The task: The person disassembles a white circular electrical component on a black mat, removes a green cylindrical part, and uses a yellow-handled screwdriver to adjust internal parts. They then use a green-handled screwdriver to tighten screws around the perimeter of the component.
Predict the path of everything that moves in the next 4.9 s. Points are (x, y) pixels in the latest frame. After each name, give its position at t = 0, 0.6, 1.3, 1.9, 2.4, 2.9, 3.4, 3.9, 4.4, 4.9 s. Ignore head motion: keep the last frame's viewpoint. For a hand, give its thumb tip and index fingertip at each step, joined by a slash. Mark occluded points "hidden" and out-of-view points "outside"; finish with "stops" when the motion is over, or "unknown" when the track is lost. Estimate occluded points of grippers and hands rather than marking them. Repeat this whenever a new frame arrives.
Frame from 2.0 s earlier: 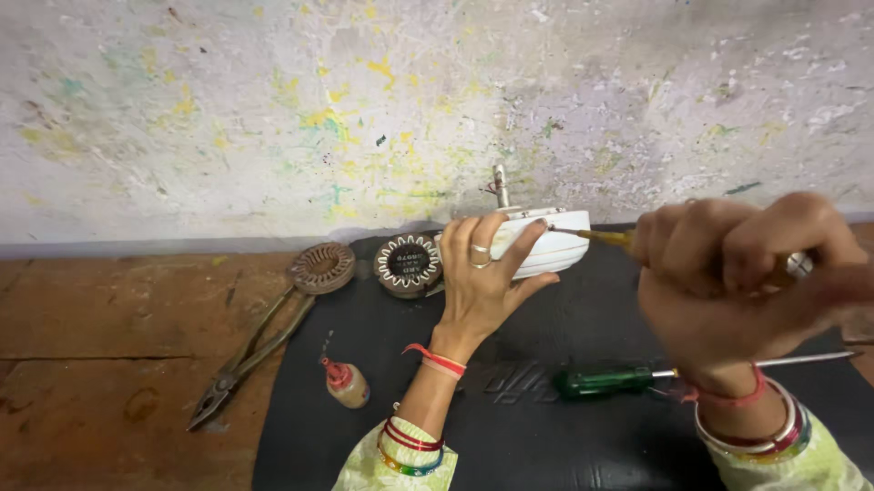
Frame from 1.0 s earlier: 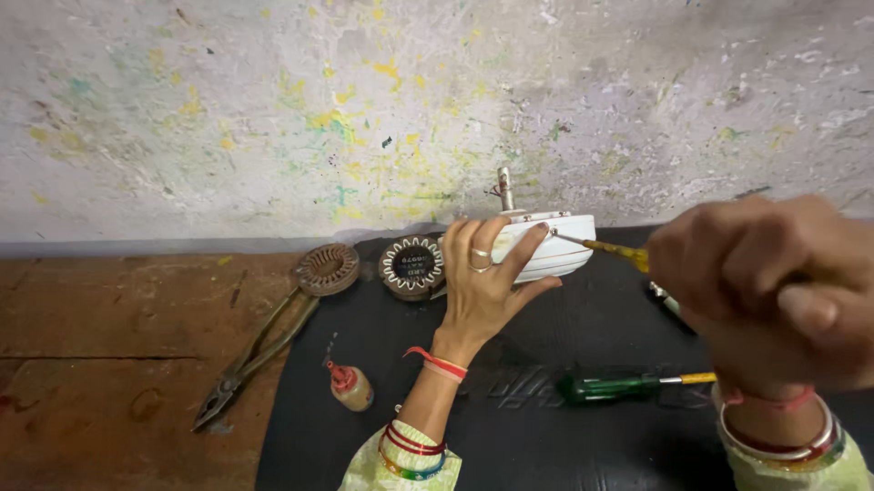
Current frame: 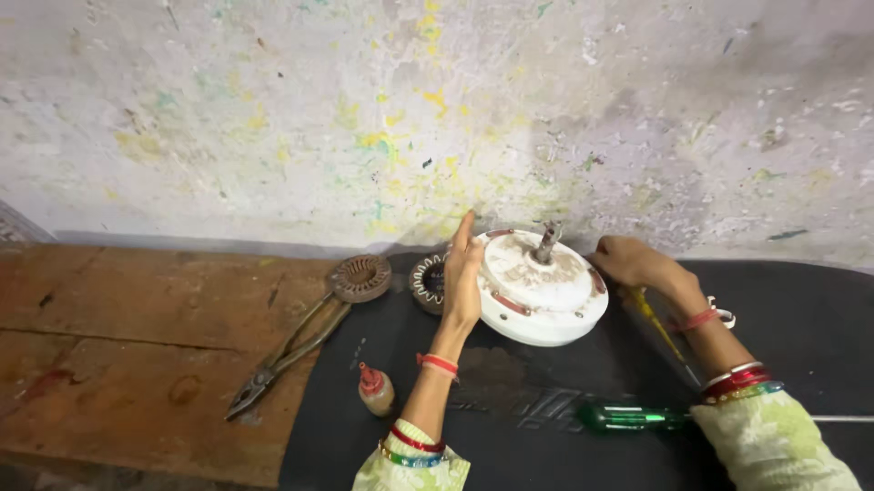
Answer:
yellow-handled screwdriver: (651, 319) (643, 306) (695, 264) (643, 223) (619, 219) (604, 227) (607, 231) (647, 240) (679, 299) (667, 302)
round stator with white slot insulation: (433, 281) (433, 281) (456, 262) (417, 272) stops
left hand: (477, 242)/(471, 211) (471, 249)/(468, 231) (463, 293)/(440, 226) (448, 261)/(434, 220) (454, 251)/(464, 247) (470, 241)/(464, 240) (468, 243)/(463, 239) (469, 244)/(464, 240) (467, 244)/(462, 237) (458, 238)/(458, 235)
right hand: (587, 254)/(600, 265) (604, 252)/(599, 249) (575, 258)/(561, 228) (562, 248)/(562, 234) (553, 232)/(563, 218) (555, 239)/(546, 220) (558, 239)/(552, 222) (543, 231)/(579, 236) (582, 217)/(605, 244) (581, 245)/(611, 254)

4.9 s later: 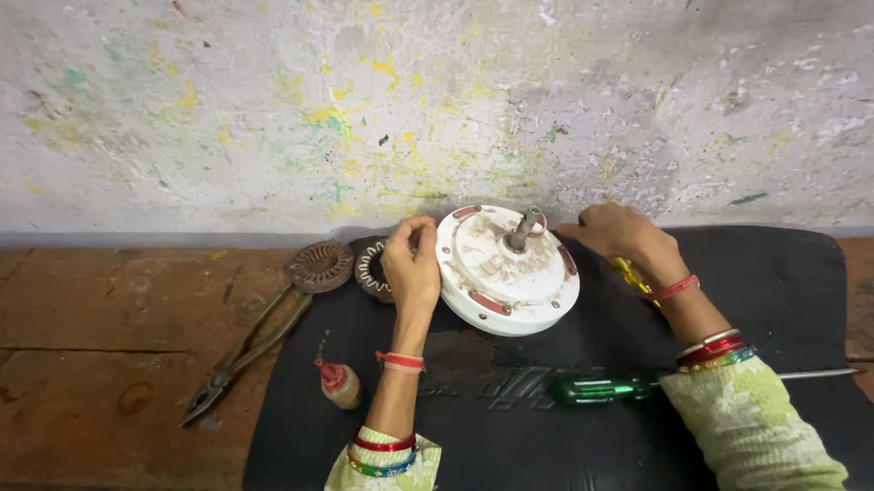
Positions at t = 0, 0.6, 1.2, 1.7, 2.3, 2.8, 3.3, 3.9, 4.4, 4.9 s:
white circular fan motor housing: (508, 270) (508, 269) (508, 272) (520, 255) (517, 259) stops
yellow-handled screwdriver: (635, 280) (628, 301) (628, 301) (628, 301) (628, 301) (628, 301) hidden hidden hidden hidden
left hand: (428, 223)/(428, 220) (425, 233)/(410, 234) (444, 233)/(458, 243) (454, 230)/(459, 232) (452, 227)/(449, 233) (446, 223)/(448, 237) (444, 229)/(443, 224) stops
right hand: (555, 225)/(585, 233) (584, 195)/(575, 184) (539, 213)/(549, 236) (567, 181)/(556, 190) (600, 269)/(589, 256) (577, 268)/(576, 257) stops

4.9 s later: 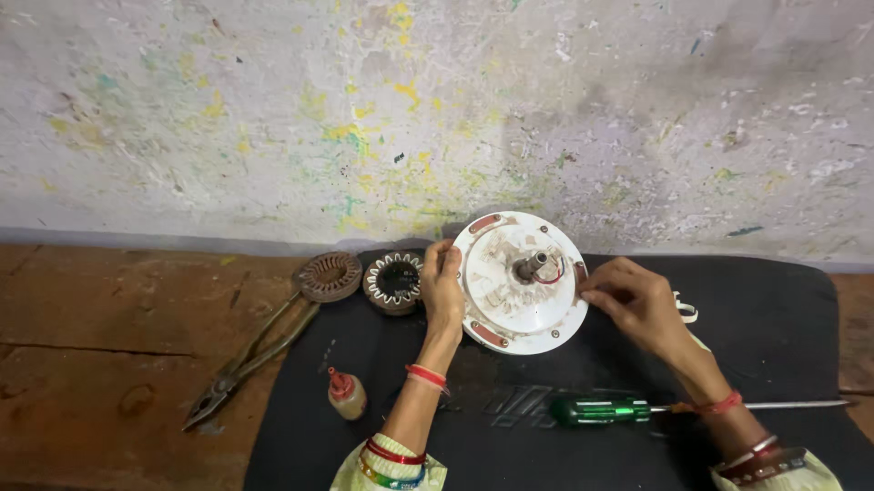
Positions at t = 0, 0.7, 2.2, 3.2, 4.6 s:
right hand: (585, 295)/(585, 285) (588, 294)/(589, 286) (584, 265)/(595, 261) (582, 268)/(585, 261) (581, 264)/(588, 262)

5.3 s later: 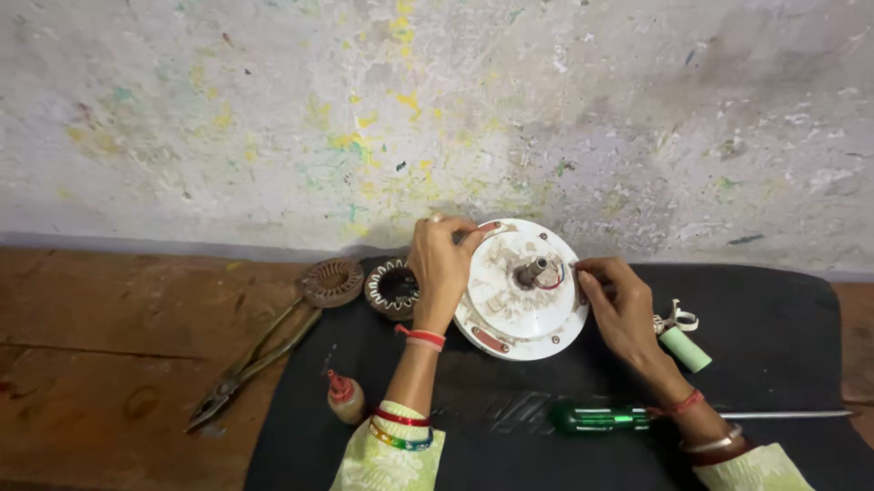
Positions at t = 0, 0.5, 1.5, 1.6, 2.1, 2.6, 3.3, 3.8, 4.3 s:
left hand: (484, 233)/(474, 230) (471, 233)/(478, 226) (500, 230)/(503, 223) (494, 228)/(496, 214) (464, 228)/(466, 219) (479, 239)/(463, 232) (475, 240)/(468, 236) (468, 239)/(467, 231) (474, 240)/(462, 241)

